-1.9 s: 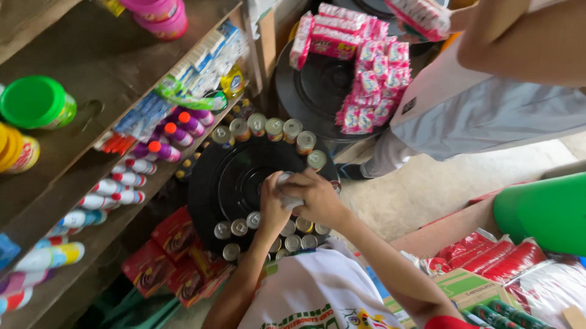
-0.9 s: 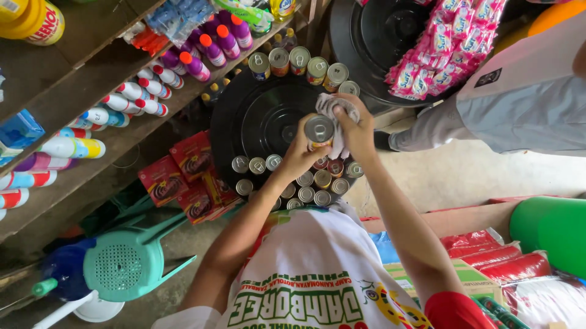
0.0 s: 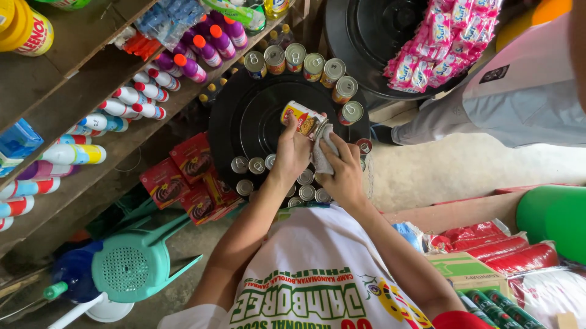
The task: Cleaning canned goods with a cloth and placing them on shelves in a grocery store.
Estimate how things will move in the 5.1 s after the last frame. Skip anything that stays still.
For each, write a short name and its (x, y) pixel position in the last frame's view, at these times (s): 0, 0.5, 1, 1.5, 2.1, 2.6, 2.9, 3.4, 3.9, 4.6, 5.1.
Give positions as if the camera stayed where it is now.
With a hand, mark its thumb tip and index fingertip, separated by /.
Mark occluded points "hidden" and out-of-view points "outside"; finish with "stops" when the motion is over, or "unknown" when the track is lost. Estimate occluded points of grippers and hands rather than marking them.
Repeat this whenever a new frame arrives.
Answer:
gray cleaning cloth: (323, 151) (324, 157) (328, 169) (370, 118) (327, 128) (327, 129) (307, 157) (312, 148) (319, 154) (330, 103) (315, 103)
yellow-label 555 tuna can: (303, 120) (307, 123) (317, 128) (316, 120) (307, 131) (314, 154) (294, 143) (295, 139) (300, 133) (307, 125) (301, 127)
left hand: (287, 114)/(316, 110) (296, 120)/(319, 120) (306, 124)/(324, 124) (305, 112)/(313, 105) (282, 120)/(296, 108) (301, 133)/(317, 129) (293, 133)/(297, 127) (297, 141)/(300, 131) (303, 135)/(322, 129) (301, 121)/(316, 114) (320, 132)/(309, 101)
right hand: (324, 172)/(320, 141) (332, 176)/(326, 144) (339, 180)/(331, 156) (362, 139)/(364, 114) (319, 140)/(326, 110) (314, 147)/(326, 115) (303, 172)/(313, 143) (304, 164)/(316, 138) (312, 173)/(319, 143) (314, 131)/(320, 99) (307, 132)/(309, 99)

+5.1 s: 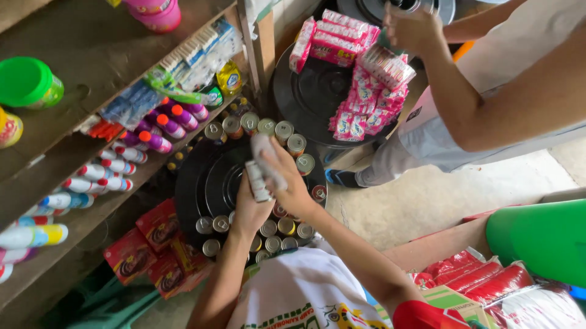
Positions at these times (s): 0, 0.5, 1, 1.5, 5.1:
gray cleaning cloth: (266, 159) (280, 155) (274, 166) (286, 176) (279, 197)
yellow-label 555 tuna can: (259, 181) (276, 181) (269, 178) (257, 169) hidden
left hand: (276, 183)/(263, 158) (260, 176)/(272, 160) (277, 183)/(260, 158) (255, 179)/(262, 155) unknown
right hand: (264, 185)/(260, 157) (282, 178)/(276, 149) (281, 185)/(265, 170) (292, 181)/(286, 157) (286, 192)/(282, 179)

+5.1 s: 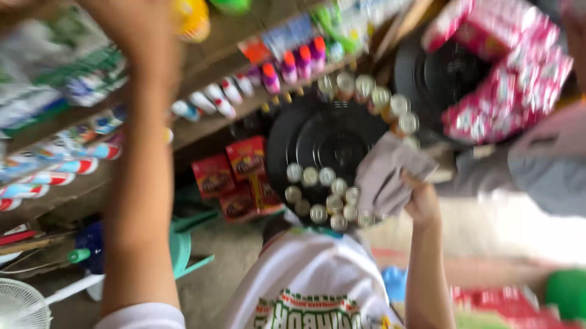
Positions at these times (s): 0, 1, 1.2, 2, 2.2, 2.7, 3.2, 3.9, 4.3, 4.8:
gray cleaning cloth: (389, 175) (414, 231) (418, 230) (385, 178) (382, 160) (382, 162) (376, 173) (389, 173) (406, 163) (412, 172)
yellow and orange 555 tuna can: (327, 176) (327, 178) (333, 161) (368, 174) (369, 183) (364, 183) (356, 179) (393, 148) (418, 143) (406, 148)
right hand: (403, 173)/(398, 159) (442, 230)/(418, 217) (446, 226)/(424, 214) (383, 193)/(387, 169) (385, 176)/(370, 168) (381, 179)/(375, 167) (370, 191)/(382, 163) (389, 186)/(397, 162) (402, 179)/(415, 153) (412, 188)/(423, 160)

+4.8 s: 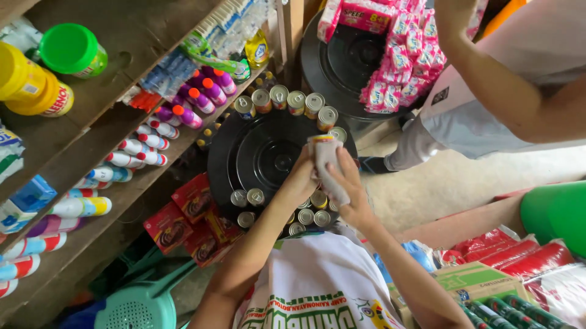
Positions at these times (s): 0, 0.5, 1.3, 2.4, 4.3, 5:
gray cleaning cloth: (330, 170) (341, 151) (334, 141) (322, 134) hidden (318, 181)
yellow and orange 555 tuna can: (320, 146) (323, 153) (315, 145) (292, 120) hidden hidden
left hand: (316, 150)/(327, 140) (330, 172)/(327, 135) (315, 156)/(317, 127) (283, 112)/(296, 108) unknown
right hand: (335, 186)/(335, 154) (337, 172)/(340, 142) (336, 167)/(325, 141) (324, 160)/(320, 124) unknown

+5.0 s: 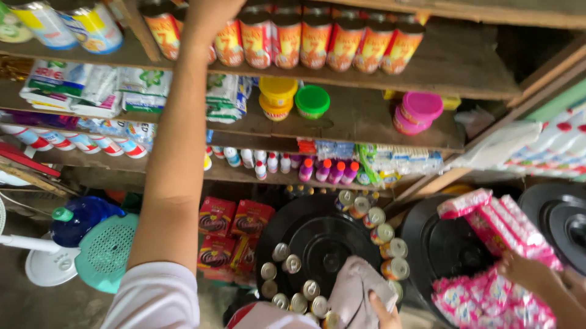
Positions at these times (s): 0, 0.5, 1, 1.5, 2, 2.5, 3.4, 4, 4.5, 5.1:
gray cleaning cloth: (358, 291) (364, 324) outside (394, 322) (387, 254) (389, 247) (356, 255) (391, 259) (383, 263) (384, 255)
blue-label 555 tuna can: (292, 264) (292, 264) (299, 250) (321, 245) (369, 259) (367, 257) (372, 250) (376, 245) (383, 244) hidden
right hand: (375, 292)/(372, 277) (370, 328)/(376, 313) outside (401, 324)/(402, 316) (381, 264)/(384, 252) (372, 263)/(391, 245) (349, 268)/(361, 246) (383, 276)/(389, 250) (372, 280)/(385, 254) (374, 276)/(382, 245)

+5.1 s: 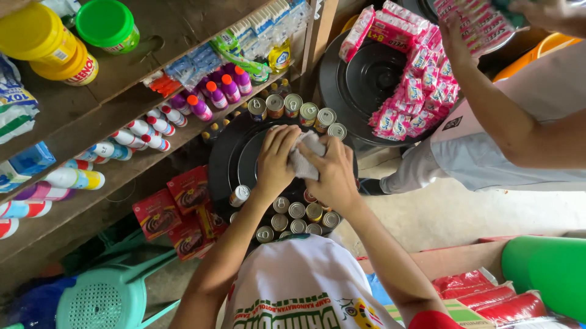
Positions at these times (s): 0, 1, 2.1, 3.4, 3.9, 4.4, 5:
gray cleaning cloth: (308, 155) (306, 154) (305, 162) (314, 181) (323, 183) (316, 187) (303, 214)
blue-label 555 tuna can: hidden hidden (287, 143) (296, 159) (275, 146) (285, 145) (270, 176)
left hand: (294, 152)/(297, 129) (298, 159)/(292, 132) (273, 132)/(291, 135) (309, 179)/(296, 140) (247, 135)/(278, 125) (257, 134)/(270, 117) (250, 173)/(257, 167)
right hand: (310, 180)/(299, 147) (309, 179)/(297, 145) (310, 181)/(296, 153) (325, 154)/(303, 150) (335, 172)/(323, 165) (310, 210)/(312, 184) (280, 184)/(271, 180)

